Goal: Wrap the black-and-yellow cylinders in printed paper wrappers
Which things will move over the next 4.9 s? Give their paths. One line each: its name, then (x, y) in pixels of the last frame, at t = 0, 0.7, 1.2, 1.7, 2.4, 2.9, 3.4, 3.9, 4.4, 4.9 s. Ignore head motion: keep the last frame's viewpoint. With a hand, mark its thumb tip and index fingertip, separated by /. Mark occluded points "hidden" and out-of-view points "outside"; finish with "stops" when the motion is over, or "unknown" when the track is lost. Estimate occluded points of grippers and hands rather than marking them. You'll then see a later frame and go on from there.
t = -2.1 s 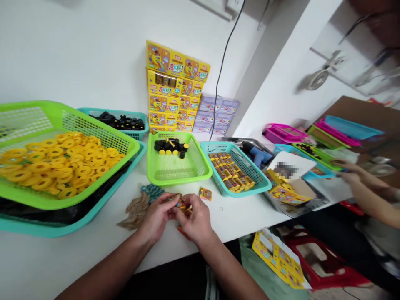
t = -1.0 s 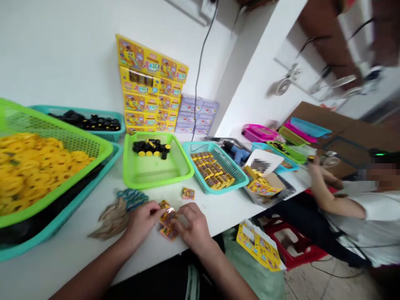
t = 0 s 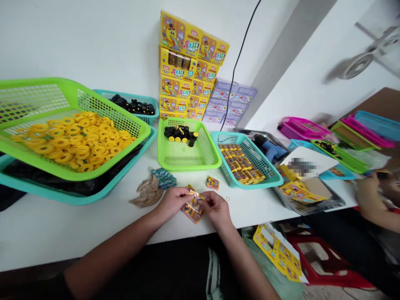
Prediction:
black-and-yellow cylinder: (191, 142) (191, 142) (197, 154) (206, 176) (199, 186) (196, 185) (192, 189) (193, 191) (192, 189) (188, 190)
printed paper wrapper: (194, 197) (190, 189) (188, 189) (190, 187) (193, 192) (192, 192) (190, 197) (191, 196) (188, 195) (186, 189)
left hand: (194, 194)/(189, 202) (191, 188)/(187, 195) (194, 192)/(184, 193) (193, 191)/(184, 192) (195, 197)/(188, 195) (195, 194)/(190, 196) (192, 190)/(191, 191) (193, 191)/(191, 192) (191, 187)/(191, 189) unknown
right hand: (200, 199)/(199, 198) (193, 143)/(195, 140) (192, 144)/(193, 141) (204, 170)/(211, 167) (197, 182)/(205, 180) (194, 182)/(203, 179) (197, 186)/(197, 188) (198, 186)/(200, 188) (193, 187)/(197, 187) unknown

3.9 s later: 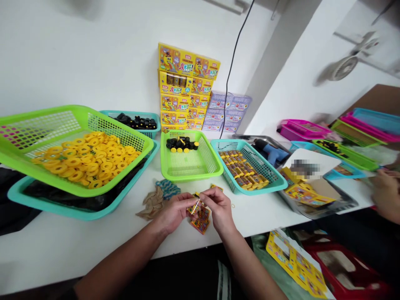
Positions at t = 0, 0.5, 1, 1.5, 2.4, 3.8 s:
black-and-yellow cylinder: (198, 200) (197, 198) (193, 200) (189, 201) (191, 198) (193, 201)
printed paper wrapper: (196, 206) (193, 205) (190, 199) (189, 194) stops

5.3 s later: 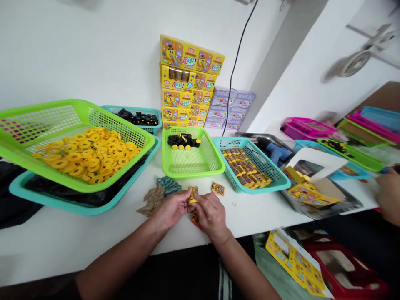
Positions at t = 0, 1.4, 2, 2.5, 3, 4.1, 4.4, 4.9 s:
black-and-yellow cylinder: (193, 200) (194, 198) (194, 200) (193, 201) (195, 201) (200, 196) stops
printed paper wrapper: (193, 194) (193, 193) (195, 193) (194, 194) (190, 196) (194, 201) (192, 203) (193, 205)
left hand: (192, 190)/(195, 193) (191, 187)/(194, 192) (195, 191)/(196, 198) (194, 193)/(195, 197) (192, 190)/(188, 196) (200, 201)/(199, 190) (199, 205)/(202, 196) (196, 205)/(200, 199)
right hand: (196, 203)/(192, 194) (196, 202)/(194, 192) (198, 202)/(195, 200) (198, 204)/(195, 203) (193, 206)/(196, 195) (203, 201)/(200, 194) (202, 200)/(200, 197) (206, 198)/(201, 200)

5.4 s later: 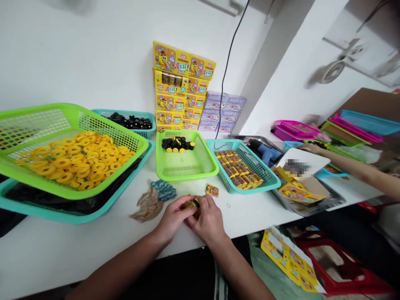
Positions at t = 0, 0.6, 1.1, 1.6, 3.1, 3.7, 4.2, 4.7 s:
left hand: (196, 208)/(196, 197) (193, 202)/(194, 195) (191, 200)/(188, 196) (188, 196)/(189, 197) stops

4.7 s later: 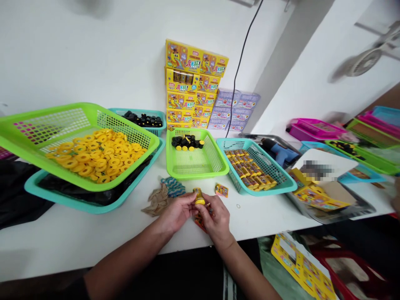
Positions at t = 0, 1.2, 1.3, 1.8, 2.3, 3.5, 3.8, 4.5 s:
left hand: (197, 194)/(200, 194) (197, 195)/(199, 198) (198, 195)/(201, 199) (196, 191)/(200, 196) (197, 193)/(201, 196) (198, 194)/(198, 196) (199, 197)/(197, 199) (197, 194)/(191, 197)
right hand: (200, 204)/(202, 194) (201, 205)/(197, 199) (202, 206)/(196, 201) (200, 205)/(198, 195) (200, 206)/(200, 200) (200, 206)/(201, 198) (199, 206)/(197, 202) (198, 207)/(199, 198)

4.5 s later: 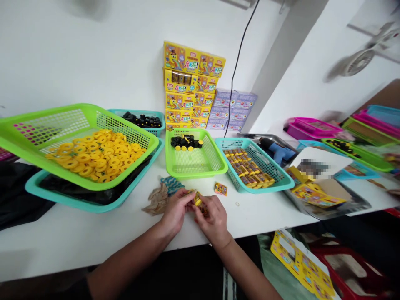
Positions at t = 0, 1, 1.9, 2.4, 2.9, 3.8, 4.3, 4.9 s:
printed paper wrapper: (196, 197) (195, 196) (195, 196) (194, 196) (196, 194) (193, 196) (199, 209) (200, 210)
left hand: (196, 193)/(191, 196) (194, 190)/(192, 192) (195, 191)/(194, 195) (195, 192)/(196, 193) (194, 191)/(198, 192) (195, 192)/(188, 196) (204, 205)/(201, 200) (205, 208)/(205, 195)
right hand: (198, 206)/(198, 197) (201, 206)/(197, 196) (198, 205)/(199, 195) (198, 204)/(195, 195) (198, 203)/(198, 195) (193, 206)/(197, 196) (206, 199)/(204, 192) (207, 198)/(203, 199)

